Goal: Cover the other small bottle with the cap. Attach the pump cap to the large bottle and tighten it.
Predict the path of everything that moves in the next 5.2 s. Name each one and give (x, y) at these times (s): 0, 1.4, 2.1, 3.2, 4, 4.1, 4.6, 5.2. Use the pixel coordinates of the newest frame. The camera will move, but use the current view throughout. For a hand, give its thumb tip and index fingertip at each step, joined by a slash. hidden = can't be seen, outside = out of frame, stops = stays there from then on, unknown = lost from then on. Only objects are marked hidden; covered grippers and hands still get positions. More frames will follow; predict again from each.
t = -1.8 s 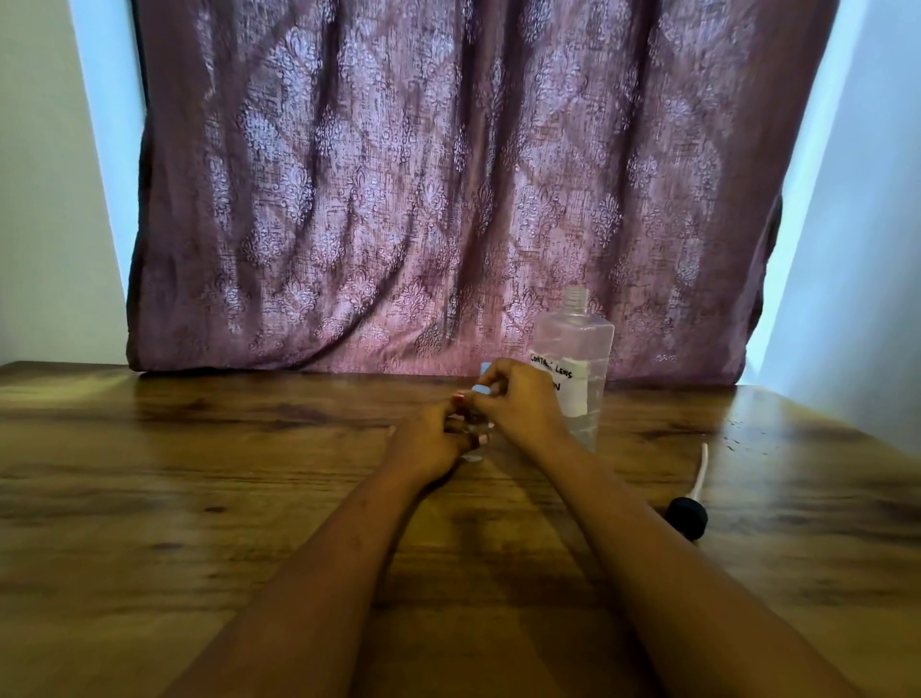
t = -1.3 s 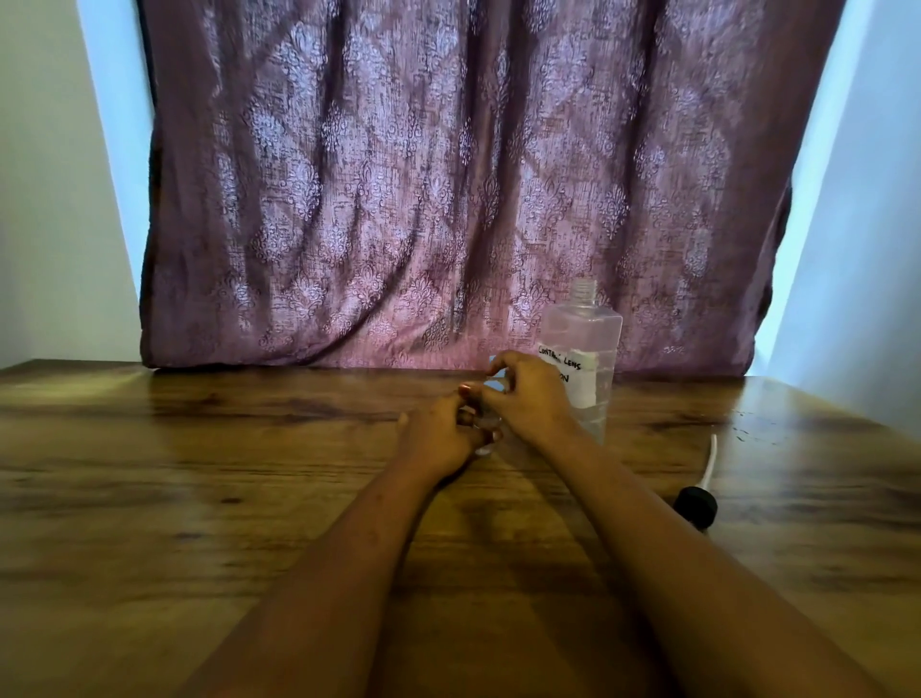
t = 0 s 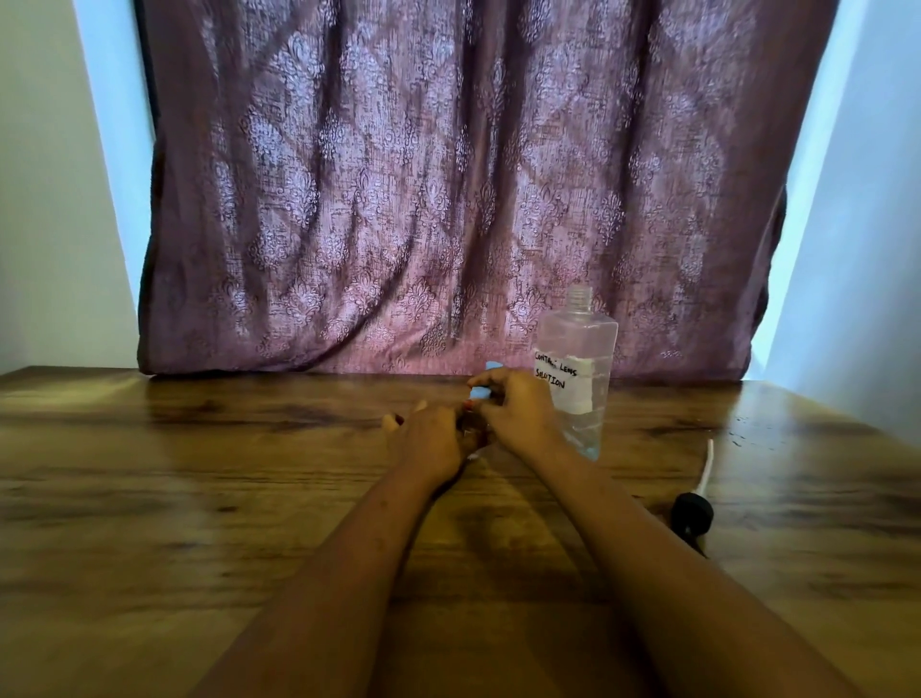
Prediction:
small clear bottle: (475, 432) hidden (442, 408) stops
small light blue cap: (479, 391) (445, 369) stops
large clear labeled bottle: (574, 379) (574, 379) (578, 380) (588, 388) (599, 390) (596, 391) (584, 395) (582, 396)
black pump cap with tube: (692, 514) (692, 514) (695, 441) (837, 51) (647, 227) (626, 261) (602, 274) (601, 273)
left hand: (489, 428)/(476, 425) (493, 410)/(493, 379) (630, 405)/(537, 349) (621, 433)/(560, 375) (631, 437)/(574, 371) (629, 435)/(572, 370) (624, 434)/(561, 370) (619, 433)/(566, 373)
right hand: (473, 397)/(469, 380) (645, 390)/(607, 380) (699, 451)/(671, 428) (782, 71)/(826, 25) (614, 250)/(625, 225) (594, 287)/(602, 273) (595, 286)/(586, 275) (570, 290)/(604, 277)

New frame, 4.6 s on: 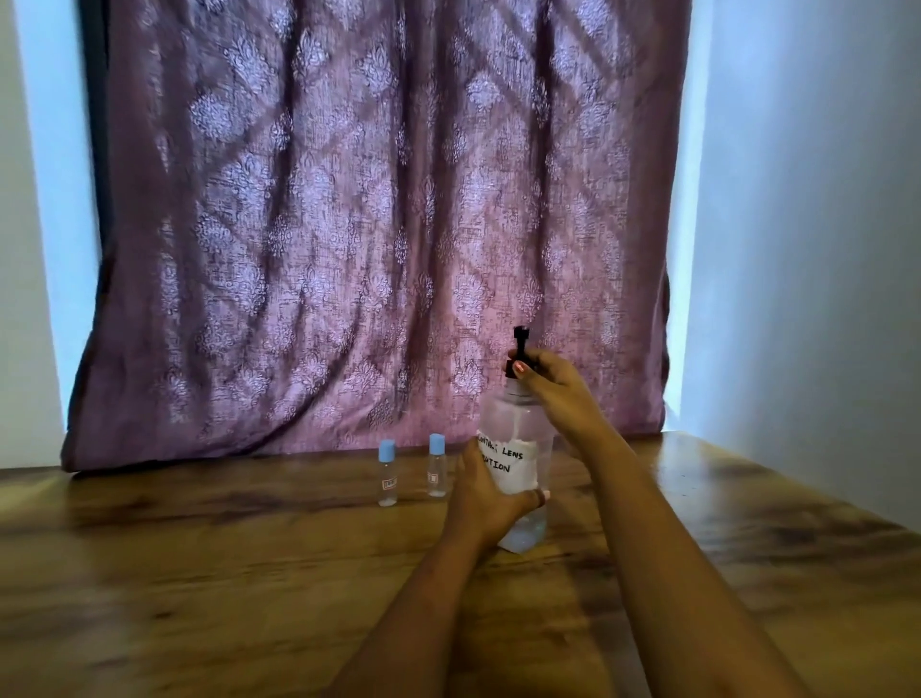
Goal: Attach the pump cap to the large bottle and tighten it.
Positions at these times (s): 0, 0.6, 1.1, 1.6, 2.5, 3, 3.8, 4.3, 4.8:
large clear labeled bottle: (515, 462) (513, 463) (515, 466) (515, 466) (523, 469) stops
black pump cap with tube: (520, 355) (518, 355) (519, 355) (517, 355) (522, 356) (539, 353) (529, 360) stops
left hand: (551, 495)/(496, 439) (548, 495)/(500, 441) (546, 500)/(502, 442) (547, 498)/(502, 441) (554, 512)/(517, 448) (552, 516)/(529, 458) (553, 514)/(524, 455) stops
right hand: (515, 366)/(508, 356) (495, 371)/(522, 358) (518, 375)/(517, 348) (517, 374)/(514, 350) (523, 381)/(515, 359) (518, 360)/(531, 352) (536, 373)/(525, 355) (524, 373)/(517, 352) (514, 379)/(523, 362)

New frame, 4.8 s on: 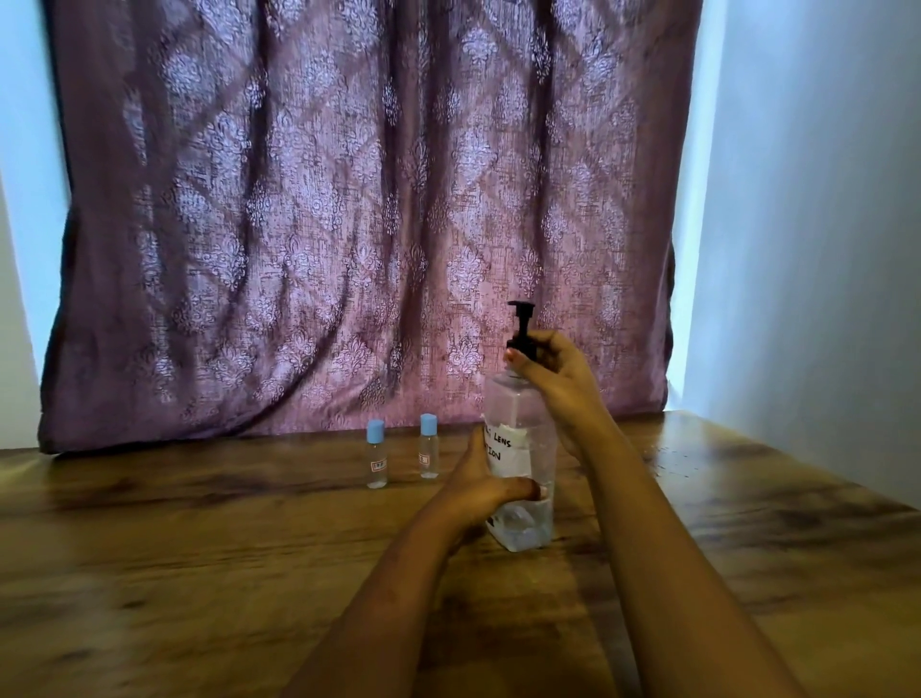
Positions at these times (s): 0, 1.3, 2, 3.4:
large clear labeled bottle: (520, 452) (516, 452) (514, 453) (499, 411)
black pump cap with tube: (521, 332) (514, 337) (513, 337) (497, 322)
left hand: (546, 491)/(513, 431) (546, 494)/(511, 433) (546, 489)/(509, 434) (462, 433)/(470, 421)
right hand: (507, 355)/(516, 338) (511, 347)/(498, 341) (506, 350)/(500, 344) (505, 391)/(505, 382)

